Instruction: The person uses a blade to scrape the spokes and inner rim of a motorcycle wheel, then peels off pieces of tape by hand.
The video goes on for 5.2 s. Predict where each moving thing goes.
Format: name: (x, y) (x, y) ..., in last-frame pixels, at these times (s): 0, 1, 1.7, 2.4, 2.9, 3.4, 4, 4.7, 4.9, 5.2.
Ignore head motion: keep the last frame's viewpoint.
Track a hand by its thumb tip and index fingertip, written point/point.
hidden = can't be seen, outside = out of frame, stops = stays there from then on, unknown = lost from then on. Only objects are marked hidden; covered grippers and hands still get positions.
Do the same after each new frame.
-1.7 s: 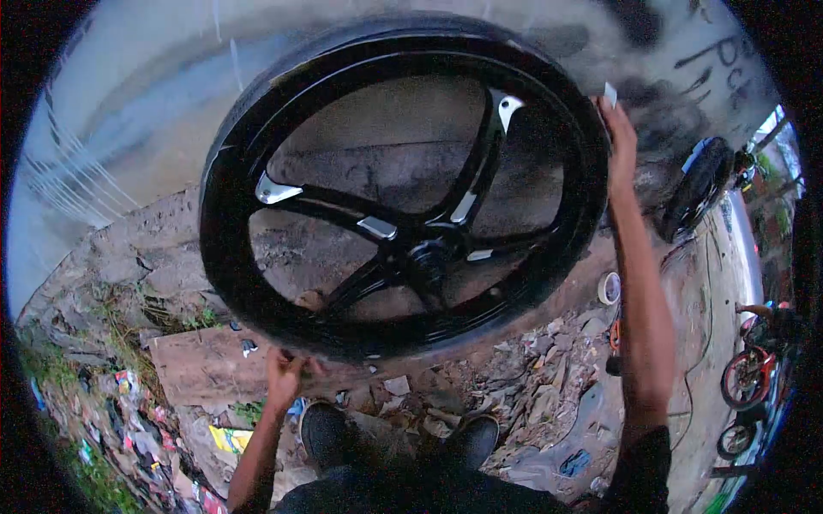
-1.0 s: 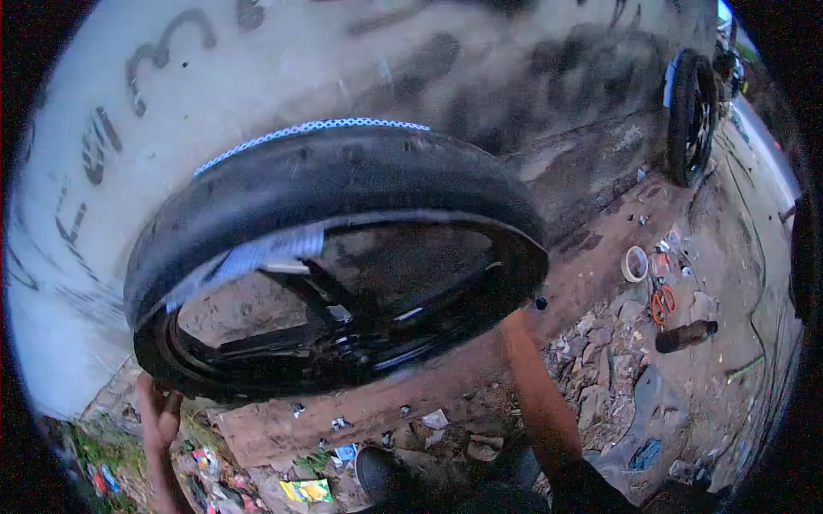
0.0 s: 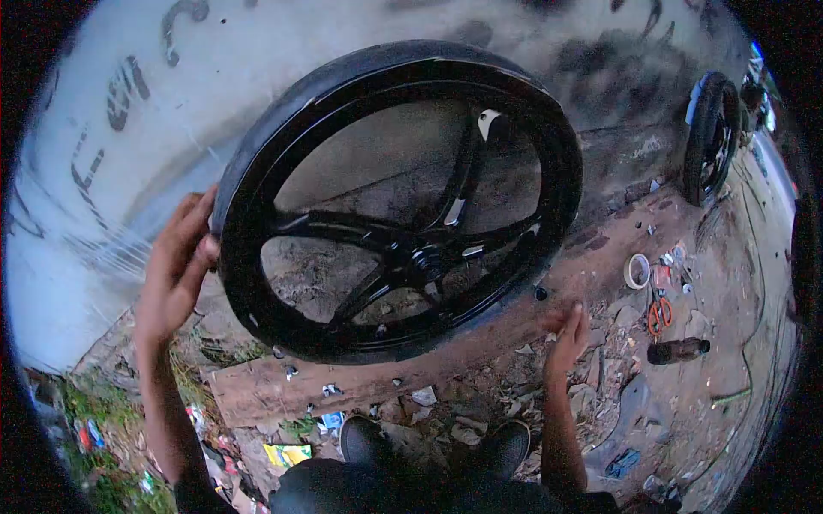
black motorcycle wheel with tire: (401, 216) (392, 214) (387, 208) stops
metal cutter blade: hidden hidden (290, 198) (287, 217) (274, 214) (277, 208) (280, 220) (275, 219) (277, 217) (284, 210)
left hand: (215, 243)/(212, 197) (211, 216)/(224, 183) (250, 326)/(266, 320) (272, 330)/(285, 326) (293, 354)/(290, 355) (360, 367)/(344, 359) (355, 360)/(341, 352) (361, 372)/(349, 364) (360, 373)/(353, 369) (357, 376)/(352, 372)
right hand: (578, 308)/(564, 306) (460, 328)/(458, 324) (299, 216)/(291, 185) (290, 227)/(287, 209) (292, 226)/(274, 208) (295, 213)/(270, 195) (289, 230)/(271, 206) stops

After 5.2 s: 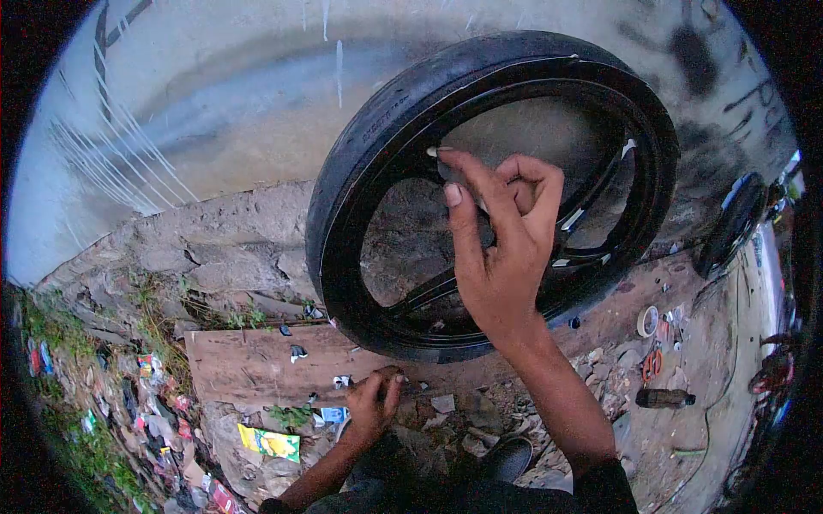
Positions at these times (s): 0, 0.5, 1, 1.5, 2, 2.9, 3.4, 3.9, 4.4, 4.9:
metal cutter blade: (468, 174) (510, 169) (481, 171) hidden hidden (485, 339) (468, 195) (458, 203) (455, 201) (451, 202)
left hand: (397, 378)/(392, 372) (382, 371)/(375, 366) (379, 373)/(371, 366) (364, 375)/(356, 367) (404, 395)/(395, 377) (348, 376)/(366, 376) (322, 380)/(336, 390) (331, 373)/(346, 382) (331, 376)/(337, 366) (330, 376)/(338, 368)
right hand: (460, 195)/(455, 157) (474, 184)/(492, 146) (448, 172)/(464, 148) (498, 226)/(511, 219) (421, 389)/(434, 374) (458, 360)/(439, 340) (486, 205)/(435, 222) (466, 190)/(424, 217) (463, 184)/(422, 214) (462, 185)/(415, 215)

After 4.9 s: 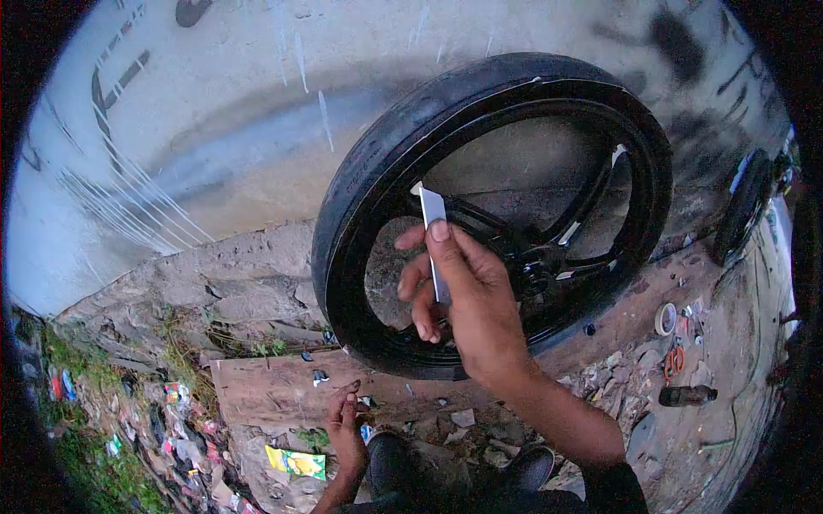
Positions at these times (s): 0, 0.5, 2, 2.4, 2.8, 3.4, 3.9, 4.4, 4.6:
metal cutter blade: (436, 238) (433, 237) (493, 194) (483, 199) (470, 205) (457, 215) (443, 208) (446, 220) (445, 221)
left hand: (349, 397)/(357, 390) (348, 398)/(356, 390) (354, 422)/(359, 417) (341, 426)/(346, 421) (341, 421)/(348, 417) stops
right hand: (443, 223)/(406, 252) (441, 224)/(405, 249) (431, 200)/(438, 202) (426, 198)/(436, 197) (423, 201)/(433, 197) (425, 200)/(440, 200) (421, 201)/(435, 196) (423, 212)/(439, 196) (424, 214)/(440, 195)

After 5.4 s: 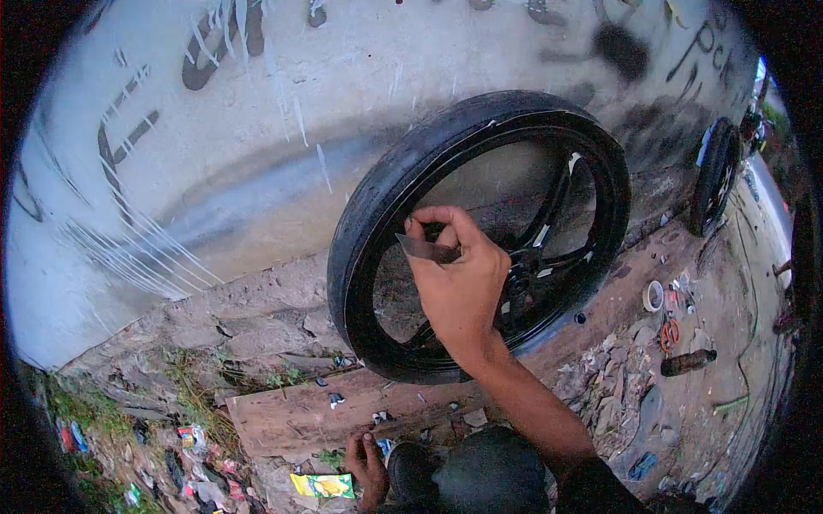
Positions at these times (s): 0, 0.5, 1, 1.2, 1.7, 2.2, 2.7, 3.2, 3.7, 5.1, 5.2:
metal cutter blade: (426, 249) (431, 243) (449, 248) (433, 240) (424, 230) (425, 231) (424, 234) (427, 240) (448, 259) (442, 213) (435, 213)
left hand: (366, 437)/(370, 432) (367, 436)/(373, 430) (358, 418)/(362, 406) (405, 355)/(395, 316) (434, 281)/(409, 231) (439, 277)/(406, 225) (443, 275)/(408, 224) (443, 283)/(410, 230) (459, 309)/(433, 247) (383, 440)/(386, 441) (393, 449)/(393, 449)
right hand: (412, 238)/(426, 225) (413, 242)/(434, 216) (454, 251)/(432, 265) (440, 251)/(422, 269) (432, 242)/(414, 254) (432, 243)/(415, 250) (432, 247)/(416, 251) (435, 252)/(415, 255) (454, 275)/(438, 265) (444, 225)/(447, 208) (439, 228)/(444, 205)

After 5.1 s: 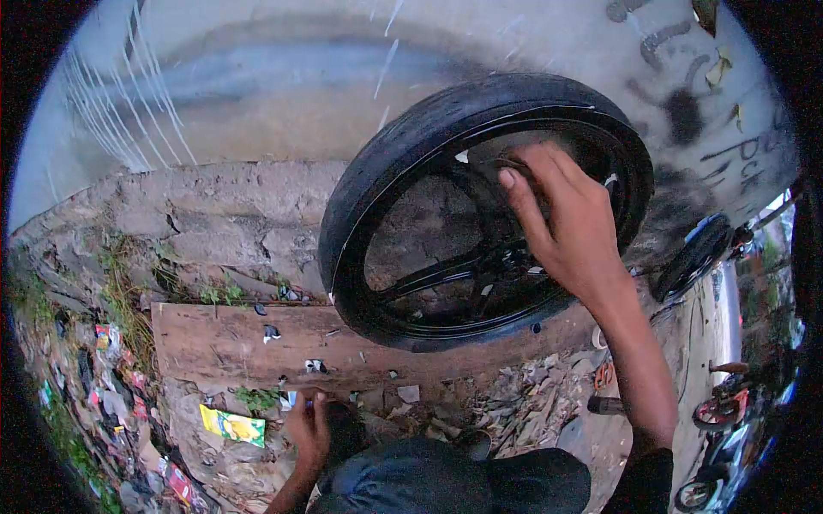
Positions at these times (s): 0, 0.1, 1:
metal cutter blade: (512, 164) (499, 162) (495, 157)
right hand: (510, 177)/(517, 162) (499, 179)/(511, 159) (487, 167)/(503, 151)

